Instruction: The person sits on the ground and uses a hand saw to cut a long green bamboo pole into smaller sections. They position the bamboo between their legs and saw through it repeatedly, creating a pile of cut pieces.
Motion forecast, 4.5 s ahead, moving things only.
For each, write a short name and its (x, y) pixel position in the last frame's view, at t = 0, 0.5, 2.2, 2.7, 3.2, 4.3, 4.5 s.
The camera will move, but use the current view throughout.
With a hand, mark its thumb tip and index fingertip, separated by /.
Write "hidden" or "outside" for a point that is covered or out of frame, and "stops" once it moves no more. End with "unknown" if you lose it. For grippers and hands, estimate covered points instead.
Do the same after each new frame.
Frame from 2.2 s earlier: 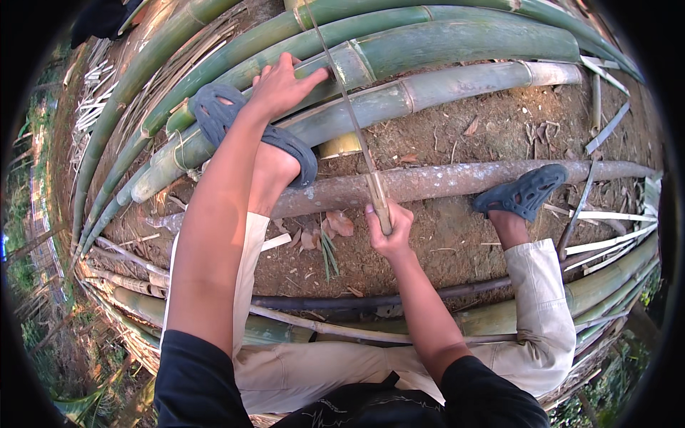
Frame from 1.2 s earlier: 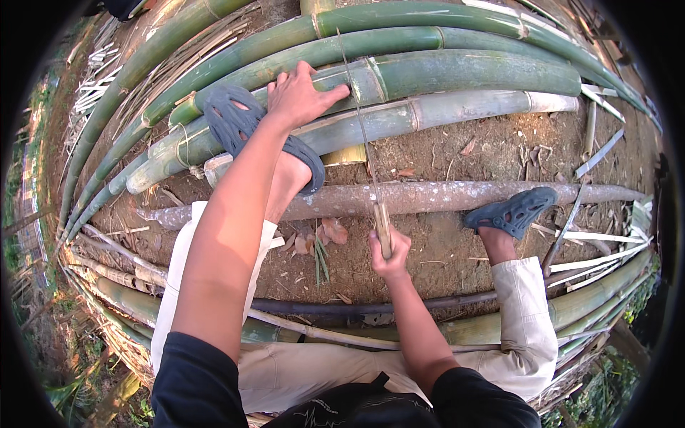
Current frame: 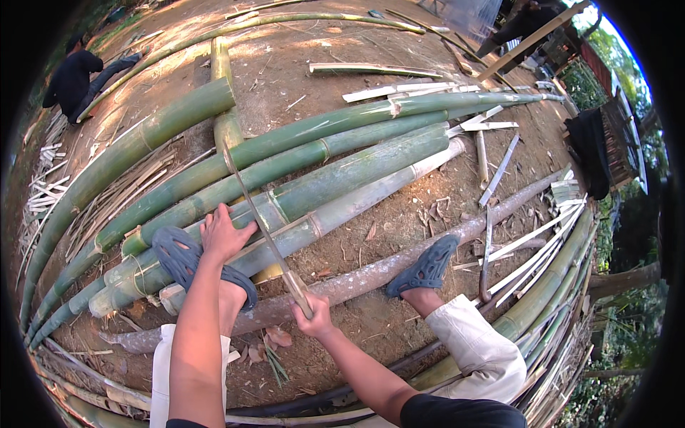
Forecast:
hand saw with wooden handle: (267, 235) (272, 250) (279, 235) (294, 276) (302, 283) (275, 232) (297, 274)
right hand: (294, 305)/(297, 308) (302, 319)/(303, 323) (304, 306)/(306, 313) (316, 334)/(320, 341) (321, 343)/(325, 350) (294, 285)/(300, 296) (315, 331)/(319, 338)

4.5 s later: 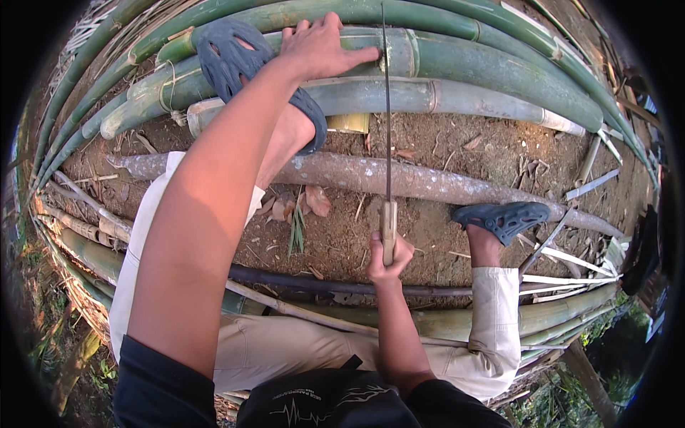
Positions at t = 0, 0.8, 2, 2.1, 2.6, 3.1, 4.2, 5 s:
hand saw with wooden handle: (389, 141) (386, 122) (390, 78) (388, 126) (384, 146) (389, 131) (395, 79) (400, 94)
thick green bamboo pole: (413, 53) (410, 47) (414, 46) (412, 51) (407, 51) (409, 50) (416, 48) (412, 30)
left hand: (374, 53)/(326, 19) (372, 56)/(330, 22) (372, 51)/(334, 17) (371, 58)/(333, 25) (366, 52)/(329, 22) (373, 53)/(332, 20) (370, 48)/(333, 15) (354, 54)/(341, 5)
right hand: (375, 219)/(374, 229) (382, 212)/(377, 220) (381, 173)/(379, 181) (381, 216)/(377, 222) (375, 239)/(372, 241) (382, 219)/(378, 224) (384, 150)/(384, 161) (396, 196)/(391, 206)

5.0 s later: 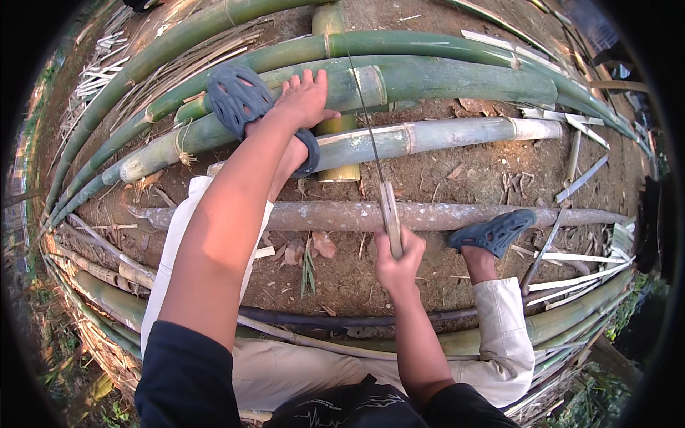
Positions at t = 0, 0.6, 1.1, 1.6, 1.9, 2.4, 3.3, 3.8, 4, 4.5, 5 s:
hand saw with wooden handle: (374, 144) (372, 168) (373, 152) (369, 131) (375, 158) (378, 163) (378, 161) (380, 159) (365, 98) (362, 93) (361, 119)
left hand: (337, 114)/(320, 72) (331, 115)/(315, 75) (333, 114)/(319, 72) (337, 113)/(324, 72) (333, 116)/(322, 75) (333, 115)/(321, 75) (332, 113)/(319, 75) (333, 113)/(319, 72) (335, 115)/(316, 72) (339, 114)/(322, 70) (336, 126)/(316, 87)
right hand: (382, 228)/(380, 237) (376, 241)/(374, 251) (378, 223)/(373, 228) (374, 206)/(372, 215) (381, 235)/(376, 240) (385, 242)/(381, 247) (385, 236)/(382, 243) (386, 229)/(384, 240) (374, 170)/(376, 186) (374, 154)/(377, 169) (368, 179)/(369, 189)

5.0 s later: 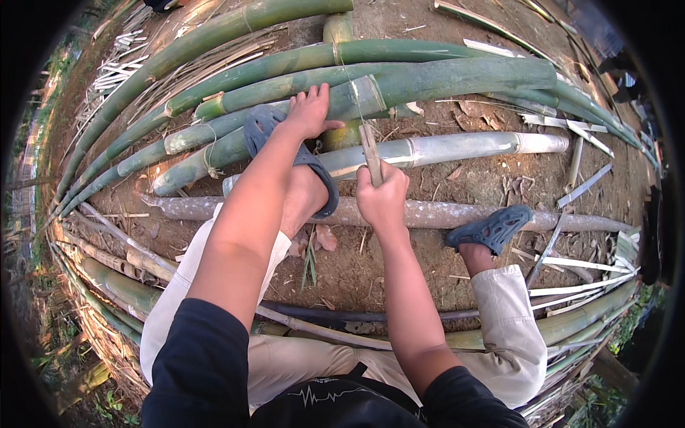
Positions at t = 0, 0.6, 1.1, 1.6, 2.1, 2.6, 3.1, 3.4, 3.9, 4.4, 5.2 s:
hand saw with wooden handle: (361, 114) (366, 140) (361, 105) (359, 117) (408, 136) (371, 136) (364, 129) (361, 123) (373, 147) (377, 154) (364, 118)
thick green bamboo pole: (378, 92) (378, 117) (374, 99) (379, 95) (382, 94) (382, 95) (383, 94) (379, 91) (381, 90) (381, 88) (378, 84)
left hand: (341, 126)/(324, 90) (340, 145)/(333, 108) (336, 130)/(324, 97) (339, 124)/(324, 101) (339, 117)/(324, 86) (343, 120)/(324, 88) (343, 127)/(325, 87) (341, 125)/(324, 85) (340, 125)/(324, 85) stops
right hand: (366, 168)/(367, 179) (372, 204)/(374, 211) (368, 157)/(368, 163) (369, 177)/(370, 186) (399, 217)/(400, 220) (375, 208)/(380, 223) (365, 204)/(371, 204) (358, 188)/(368, 190) (380, 225)/(380, 234) (382, 226)/(382, 229) (371, 188)/(371, 191)

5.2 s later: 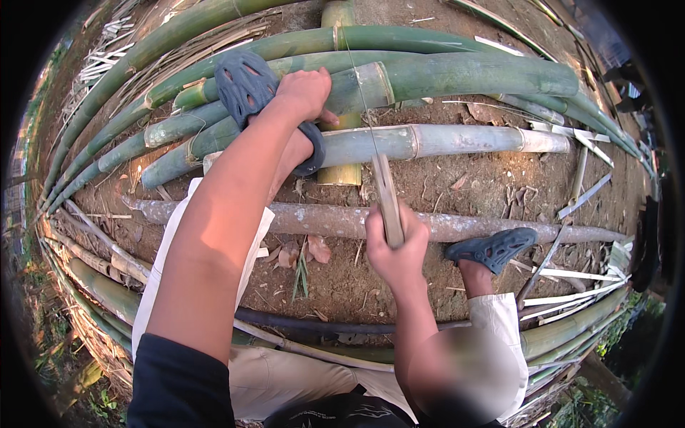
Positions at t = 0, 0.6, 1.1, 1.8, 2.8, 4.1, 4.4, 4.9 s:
hand saw with wooden handle: (371, 128) (375, 155) (383, 164) (376, 105) (376, 148) (356, 84) (355, 82) (361, 78)
left hand: (333, 123)/(315, 80) (327, 123)/(312, 93) (329, 122)/(312, 96) (338, 126)/(321, 100) (329, 122)/(310, 94) (321, 132)/(307, 105) (325, 145)/(312, 105) (340, 132)/(314, 76)
right hand: (376, 213)/(375, 216) (374, 238)/(374, 244) (383, 243)/(383, 238) (385, 186)/(385, 195) (384, 226)/(384, 221) (361, 146)/(369, 157) (360, 139)/(366, 148) (365, 137)/(372, 148)

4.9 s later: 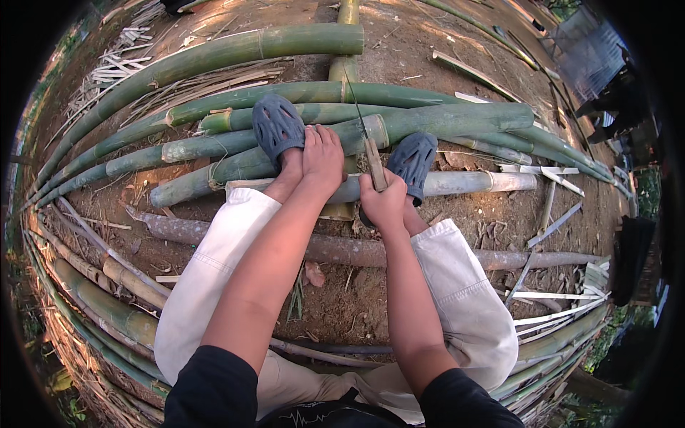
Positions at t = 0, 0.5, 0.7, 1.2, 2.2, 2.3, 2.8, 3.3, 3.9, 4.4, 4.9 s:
hand saw with wooden handle: (365, 131) (367, 135) (368, 134) (366, 131) (367, 137) (367, 137) (377, 194) (375, 187) (375, 187) (374, 187) (380, 188)
left hand: (341, 173)/(326, 125) (338, 174)/(330, 129) (332, 164)/(329, 126) (334, 159)/(327, 123) (341, 162)/(334, 126) stops
right hand: (365, 176)/(369, 185) (368, 179)/(372, 189) (369, 174)/(373, 185) (369, 175)/(373, 184) (364, 177)/(366, 187) (365, 181)/(368, 190) (379, 253)/(379, 263) (376, 256)/(376, 265) (378, 250)/(379, 260) (375, 252)/(375, 261) (377, 245)/(381, 263)

